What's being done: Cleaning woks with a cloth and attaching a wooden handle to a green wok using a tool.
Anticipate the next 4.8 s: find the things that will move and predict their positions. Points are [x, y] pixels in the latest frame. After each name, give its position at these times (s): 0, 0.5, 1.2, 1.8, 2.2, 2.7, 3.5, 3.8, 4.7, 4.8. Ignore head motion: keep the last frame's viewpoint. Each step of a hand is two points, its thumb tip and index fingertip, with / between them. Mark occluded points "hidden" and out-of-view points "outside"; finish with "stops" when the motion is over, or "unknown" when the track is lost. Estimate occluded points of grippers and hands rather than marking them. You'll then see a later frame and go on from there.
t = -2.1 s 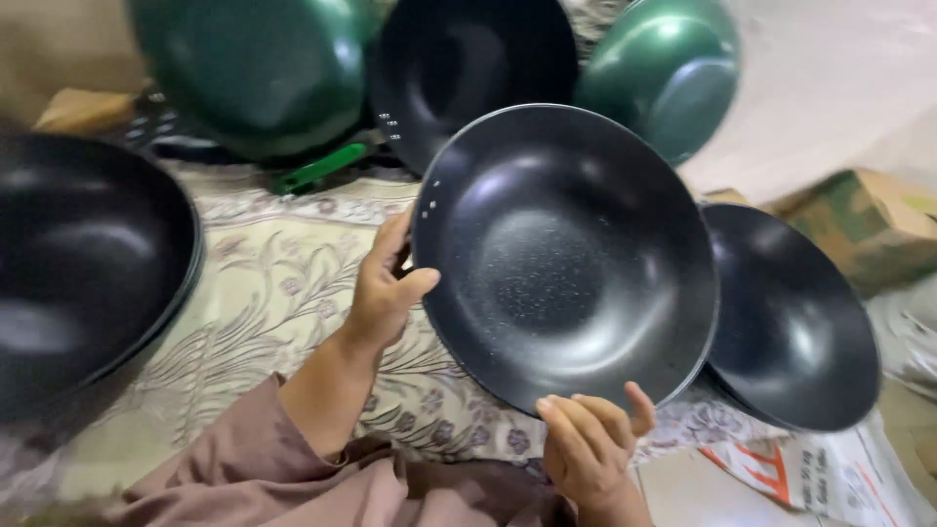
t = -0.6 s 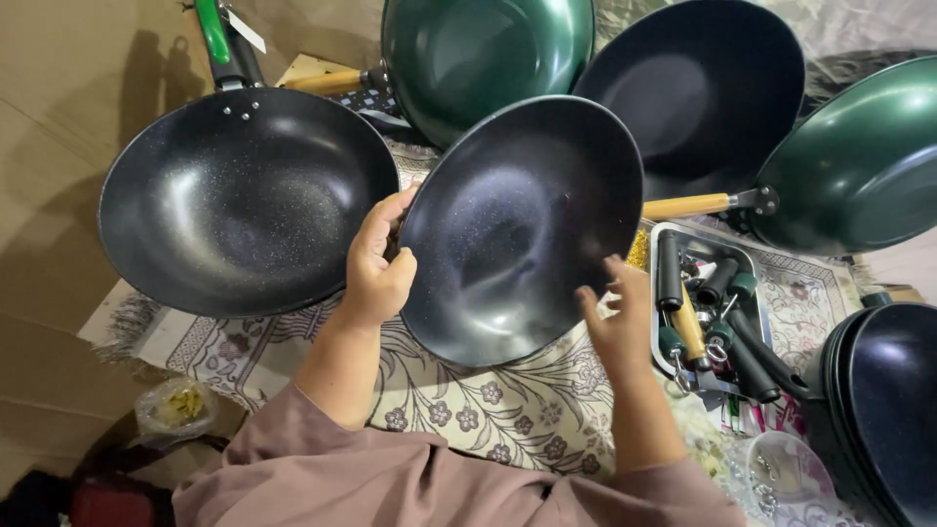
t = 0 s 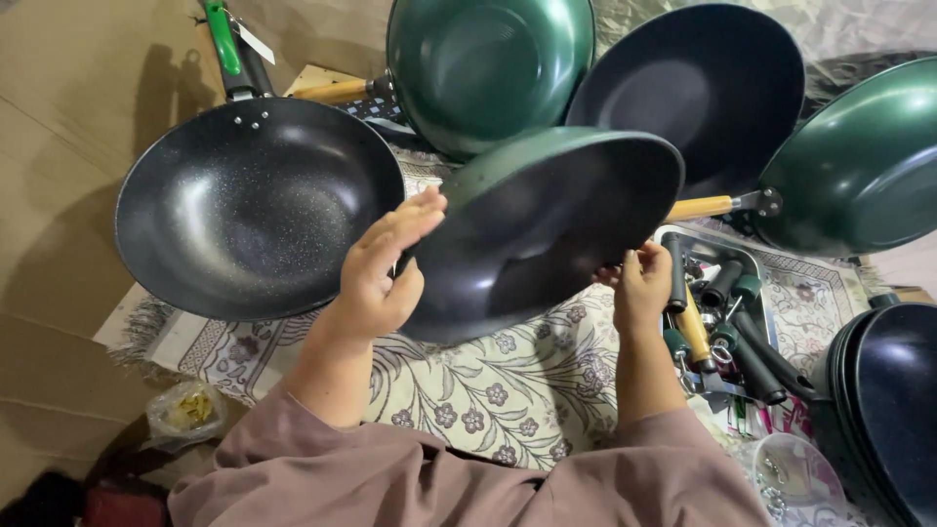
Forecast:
green wok with black interior: [539, 231] [554, 264] [523, 312] [510, 313] [510, 311] [513, 311] [527, 284] [543, 274] [531, 275] [531, 277]
left hand: [411, 253]/[442, 218] [481, 330]/[515, 331] [499, 388]/[533, 393] [518, 412]/[533, 413] [517, 414]/[534, 419] [516, 416]/[535, 416] [544, 371]/[560, 372] [560, 375]/[579, 373] [552, 378]/[565, 377] [553, 380]/[564, 378]
right hand: [635, 250]/[639, 241] [648, 269]/[679, 251] [640, 355]/[658, 332] [606, 375]/[632, 340] [604, 399]/[622, 358] [601, 396]/[623, 358] [631, 383]/[642, 349] [653, 380]/[657, 354] [691, 376]/[696, 364] [694, 376]/[694, 361]

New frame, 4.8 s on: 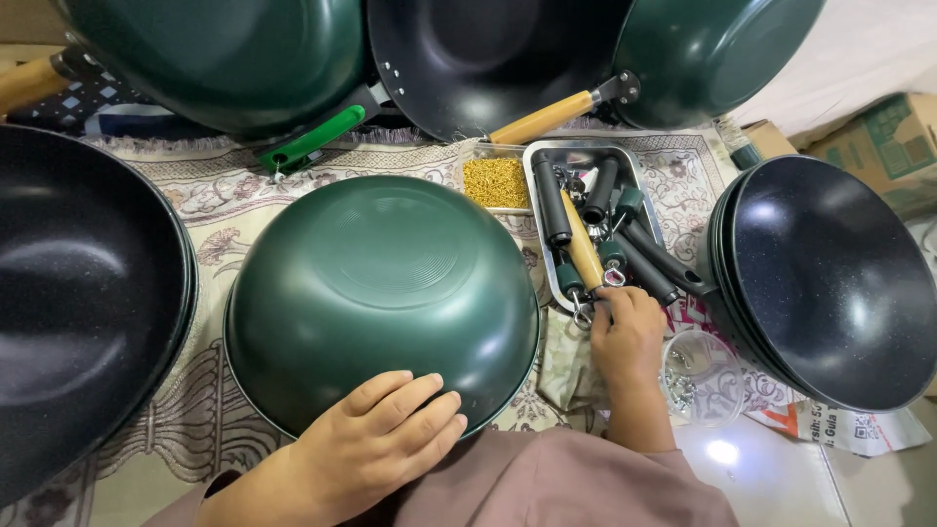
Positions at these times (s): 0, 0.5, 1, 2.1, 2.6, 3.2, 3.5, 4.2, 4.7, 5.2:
green wok with black interior: [382, 306] [378, 307] [372, 311] [371, 311] [373, 318] [372, 327] stops
wooden handle with metal bracket: [583, 249] [583, 249] [583, 249] [583, 249] [587, 253] [605, 252] [641, 264] [594, 353] [652, 336] [718, 477]
left hand: [447, 431]/[460, 421] [443, 433]/[458, 424] [438, 437]/[452, 430] [425, 441]/[445, 430] [410, 443]/[443, 428] [404, 448]/[440, 430] [401, 450]/[436, 431] [425, 418]/[444, 418] [428, 415]/[446, 409] [423, 418]/[445, 408]
right hand: [603, 307]/[599, 293] [622, 281]/[626, 272] [638, 275]/[645, 261] [640, 277]/[643, 258] [592, 294]/[616, 270] [624, 290]/[641, 272] [671, 323]/[692, 301] [636, 403]/[645, 369] [594, 416]/[594, 357] [606, 454]/[653, 427]

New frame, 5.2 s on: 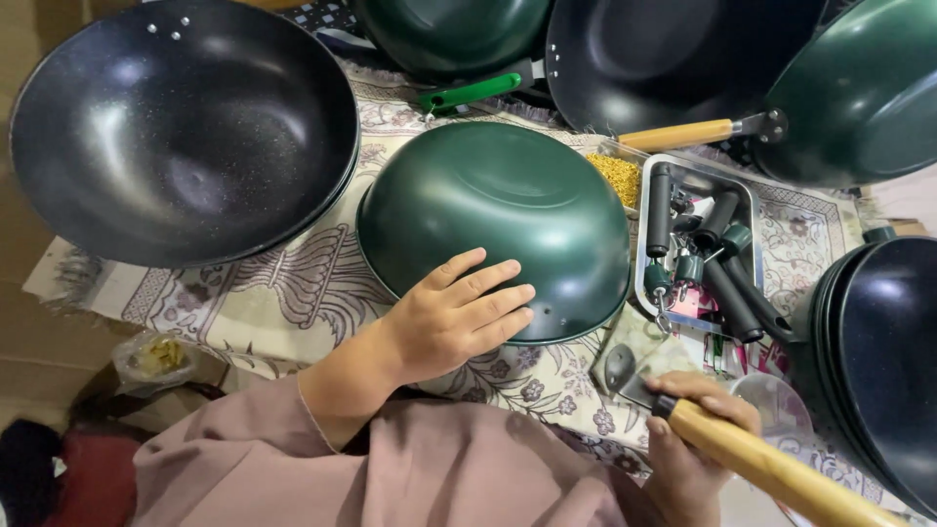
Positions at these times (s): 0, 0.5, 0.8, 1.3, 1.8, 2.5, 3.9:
wooden handle with metal bracket: [761, 461] [611, 442] [562, 444] [553, 445] [582, 441] [548, 436] [550, 429]
left hand: [509, 314]/[528, 316] [511, 325]/[539, 324] [508, 326]/[534, 325] [514, 331]/[524, 325] [506, 315]/[526, 309] [508, 321]/[517, 316] [511, 333]/[522, 330]
right hand: [653, 415]/[708, 405] [553, 410]/[596, 391] [515, 402]/[548, 383] [504, 408]/[536, 386] [528, 401]/[563, 378] [501, 403]/[526, 377] [545, 335]/[541, 329]

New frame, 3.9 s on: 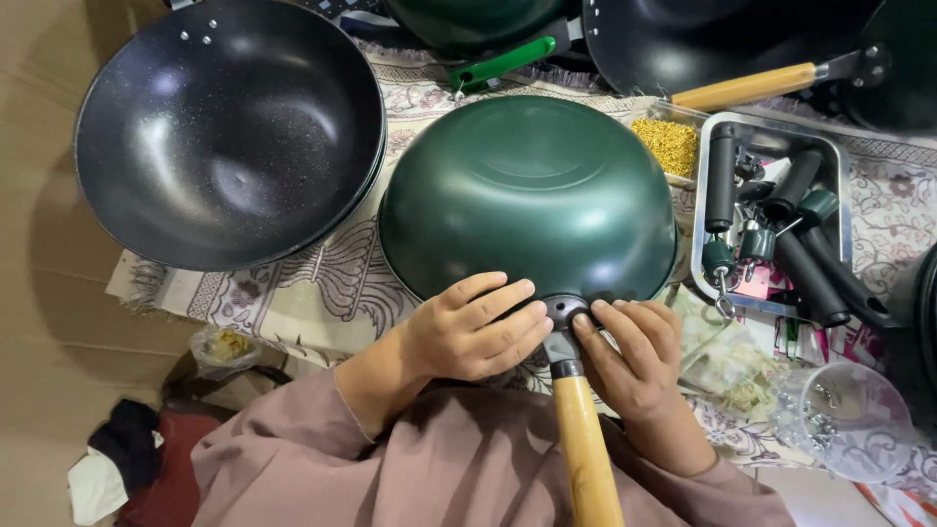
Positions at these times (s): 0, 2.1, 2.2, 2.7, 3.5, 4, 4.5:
green wok with black interior: [529, 209] [552, 206] [545, 206] [519, 212] [507, 218] stops
wooden handle with metal bracket: [581, 435] [605, 437] [603, 437] [581, 444] [572, 447] stops
left hand: [538, 330]/[550, 327] [559, 320]/[560, 324] [557, 320]/[558, 324] [537, 330]/[542, 328] stops
right hand: [578, 328]/[574, 322] [777, 415]/[776, 383] [755, 392]/[759, 351] [828, 377]/[830, 371] [560, 331]/[555, 317] [579, 314]/[575, 297] [592, 312]/[585, 289]

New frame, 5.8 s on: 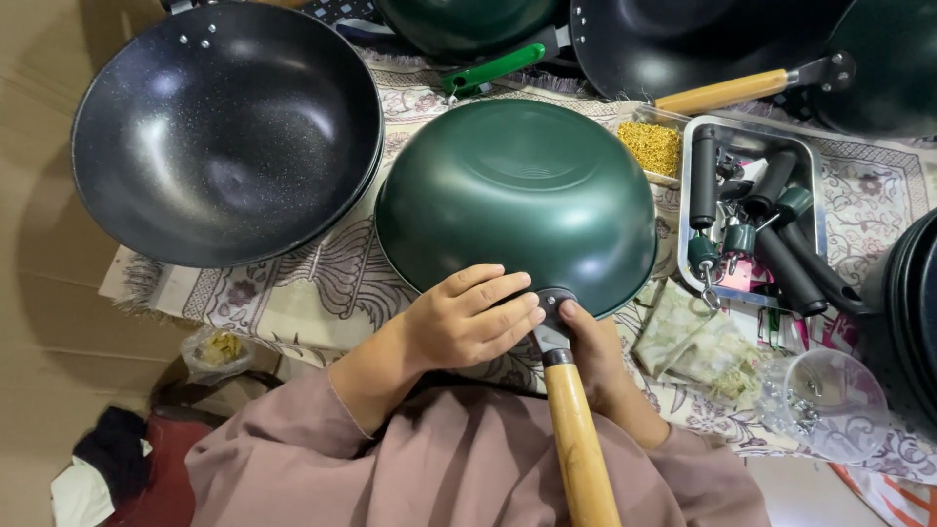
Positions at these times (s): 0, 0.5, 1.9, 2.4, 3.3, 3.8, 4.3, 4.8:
wooden handle with metal bracket: [575, 432] [576, 431] [551, 437] [571, 427] [568, 427] [570, 430] [588, 422] [591, 415]
left hand: [536, 324]/[539, 318] [526, 343]/[526, 299] [517, 322]/[517, 304] [534, 302]/[529, 278] [529, 302]/[525, 284] [527, 306]/[529, 295] [550, 292]/[537, 256] [566, 301]/[547, 260]
right hand: [560, 306]/[555, 291] [567, 303]/[568, 299] [656, 355]/[656, 349] [862, 402]/[861, 389] [782, 399]/[788, 381] [796, 381]/[797, 382] [813, 381]/[813, 378] [621, 311]/[624, 306]

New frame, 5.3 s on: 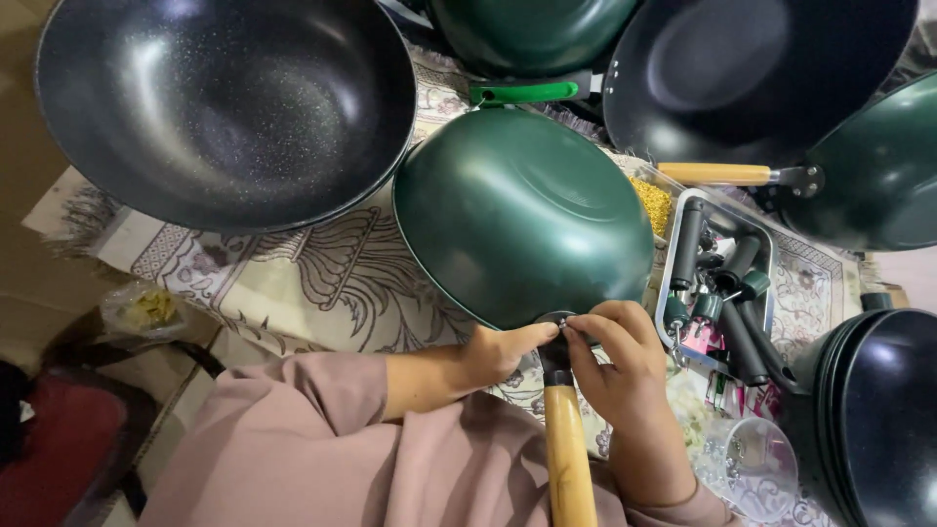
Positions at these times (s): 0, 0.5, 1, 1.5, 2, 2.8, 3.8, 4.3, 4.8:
left hand: [561, 346]/[558, 318] [559, 336]/[561, 321] [559, 325]/[558, 294] [554, 320]/[555, 286] [558, 318]/[559, 280] [561, 315]/[556, 272] [559, 320]/[552, 288] [554, 323]/[548, 294] [559, 318]/[553, 282]
right hand: [574, 321]/[572, 319] [565, 328]/[560, 327] [562, 327]/[563, 323] [564, 327]/[560, 324] [568, 327]/[566, 323] [569, 324]/[572, 322] [617, 407]/[609, 328] [618, 400]/[623, 330] [564, 326]/[586, 318]

